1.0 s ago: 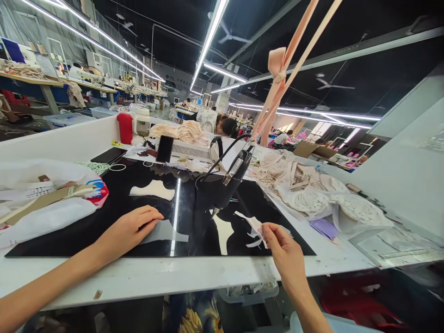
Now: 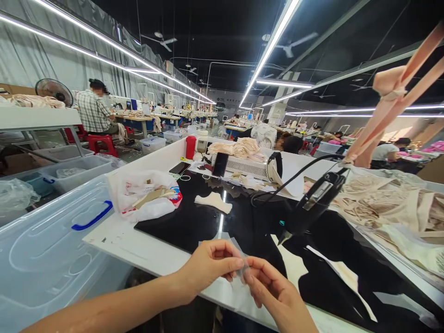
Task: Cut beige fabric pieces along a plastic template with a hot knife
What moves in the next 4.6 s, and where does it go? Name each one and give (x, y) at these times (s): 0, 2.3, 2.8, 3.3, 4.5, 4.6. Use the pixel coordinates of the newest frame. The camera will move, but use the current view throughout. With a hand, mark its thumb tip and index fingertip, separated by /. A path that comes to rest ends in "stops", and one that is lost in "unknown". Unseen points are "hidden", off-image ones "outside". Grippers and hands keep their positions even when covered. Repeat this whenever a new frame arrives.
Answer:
clear plastic template: (241, 266) (228, 271) (239, 266) (229, 265) (224, 242) (224, 242)
left hand: (249, 264)/(240, 266) (227, 272)/(228, 269) (236, 267)/(225, 266) (231, 254)/(222, 261) (221, 235)/(221, 237) (221, 235)/(222, 239)

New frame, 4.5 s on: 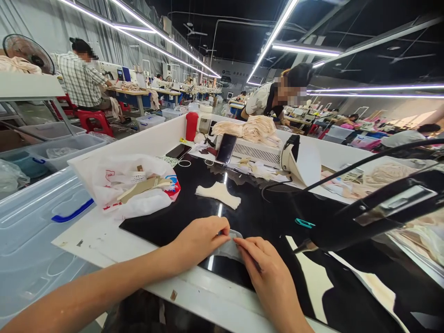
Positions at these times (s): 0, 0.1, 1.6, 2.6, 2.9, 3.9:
left hand: (226, 236)/(226, 240) (226, 236)/(227, 241) (225, 238)/(225, 244) (234, 248)/(229, 250) stops

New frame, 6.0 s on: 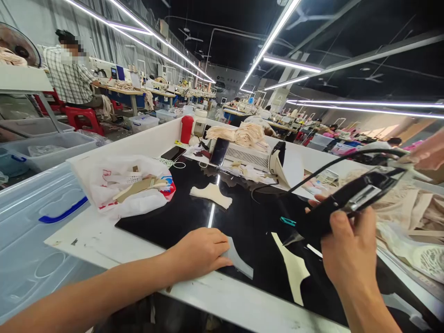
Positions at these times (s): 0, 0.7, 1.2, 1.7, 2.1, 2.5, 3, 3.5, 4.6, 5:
black hot knife: (350, 201) (293, 200) (291, 199) (290, 198) (283, 196) (278, 196) (289, 197) (343, 233) (331, 234) (329, 232)
clear plastic template: (235, 256) (235, 257) (235, 257) (236, 257) (235, 257) (234, 257) (236, 257) (240, 259) (222, 254) (223, 254)
left hand: (233, 264)/(229, 251) (234, 264)/(230, 250) (234, 263)/(231, 250) (234, 262)/(230, 250) (233, 264)/(230, 249) (231, 264)/(228, 249) (234, 262)/(230, 249) (238, 267)/(238, 259) (247, 266)/(237, 271) (247, 266)/(241, 271)
right hand: (329, 209)/(339, 197) (267, 197)/(280, 197) (265, 198)/(281, 193) (265, 196)/(279, 191) (260, 195)/(273, 191) (257, 192)/(268, 191) (267, 193)/(277, 192) (311, 228)/(324, 218) (304, 232)/(314, 227) (304, 231)/(315, 223)

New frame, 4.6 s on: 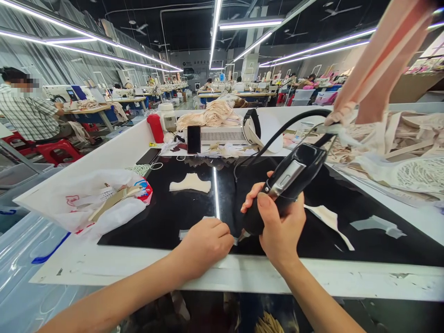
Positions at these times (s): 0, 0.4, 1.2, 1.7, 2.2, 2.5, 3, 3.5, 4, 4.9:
black hot knife: (286, 185) (285, 184) (287, 182) (281, 183) (284, 187) (286, 185) (233, 176) (210, 175) (209, 177) (203, 176)
clear plastic template: (208, 237) (209, 236) (209, 237) (209, 237) (209, 237) (210, 230) (206, 230) (203, 234) (198, 235) (195, 235)
left hand: (232, 239)/(225, 247) (233, 239)/(229, 246) (233, 239)/(226, 247) (231, 240)/(229, 245) (229, 245)/(232, 246) (197, 234)/(202, 234) (188, 241)/(190, 236) (187, 240)/(185, 241) (181, 239)/(185, 236) (180, 246)/(185, 241)
right hand: (256, 193)/(268, 185) (255, 192)/(268, 180) (260, 186)/(271, 186) (255, 188)/(267, 187) (257, 193)/(268, 186) (256, 194)/(269, 182) (207, 187)/(224, 174) (185, 186)/(203, 170) (184, 190)/(201, 175) (180, 186)/(198, 174)

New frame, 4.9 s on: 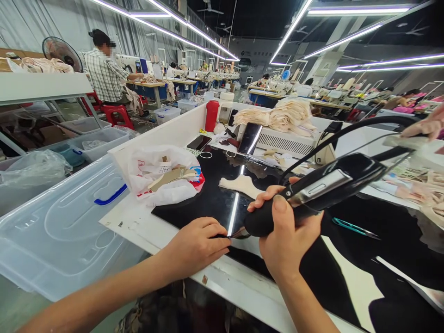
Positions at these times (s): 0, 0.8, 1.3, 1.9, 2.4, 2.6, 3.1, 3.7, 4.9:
black hot knife: (316, 192) (342, 203) (389, 209) (373, 202) (361, 199) (355, 202) (364, 212) (354, 213) (395, 202)
clear plastic template: (247, 244) (258, 248) (260, 250) (262, 251) (262, 249) (262, 249) (261, 251) (260, 252) (254, 233)
sheer grayish fabric piece: (247, 244) (247, 244) (247, 244) (247, 244) (247, 244) (247, 244) (247, 244) (247, 244) (254, 233)
left hand: (229, 248)/(232, 245) (228, 248)/(234, 240) (240, 241)/(247, 241) (242, 266)/(272, 243) (245, 273)/(271, 238) (244, 273)/(268, 236) (241, 273)/(268, 238) (242, 272)/(269, 240) (243, 219)/(252, 215)
right hand: (274, 192)/(294, 184) (295, 199)/(314, 185) (338, 203)/(358, 195) (318, 196)/(340, 188) (308, 196)/(330, 188) (312, 197)/(332, 189) (308, 207)/(326, 194) (303, 212)/(321, 198) (335, 194)/(369, 187)

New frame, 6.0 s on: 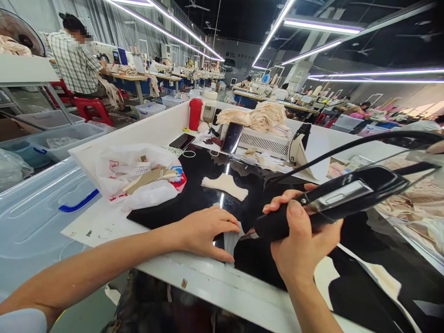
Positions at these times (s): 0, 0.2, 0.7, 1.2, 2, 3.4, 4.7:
black hot knife: (330, 203) (334, 207) (346, 216) (345, 223) (365, 209) (340, 213) (366, 212)
clear plastic template: (232, 238) (233, 238) (233, 239) (233, 240) (242, 238) (241, 236) (245, 236)
sheer grayish fabric piece: (232, 238) (233, 238) (233, 239) (233, 240) (242, 238) (241, 235) (245, 235)
left hand: (232, 264)/(243, 237) (232, 265)/(242, 237) (232, 267)/(243, 236) (233, 267)/(243, 237) (234, 246)/(237, 252) (230, 260)/(241, 251) (230, 272)/(248, 254)
right hand: (288, 198)/(310, 191) (288, 202)/(309, 193) (295, 212)/(316, 199) (290, 219)/(309, 206) (317, 200)/(343, 195) (292, 206)/(315, 198) (322, 203)/(346, 199)

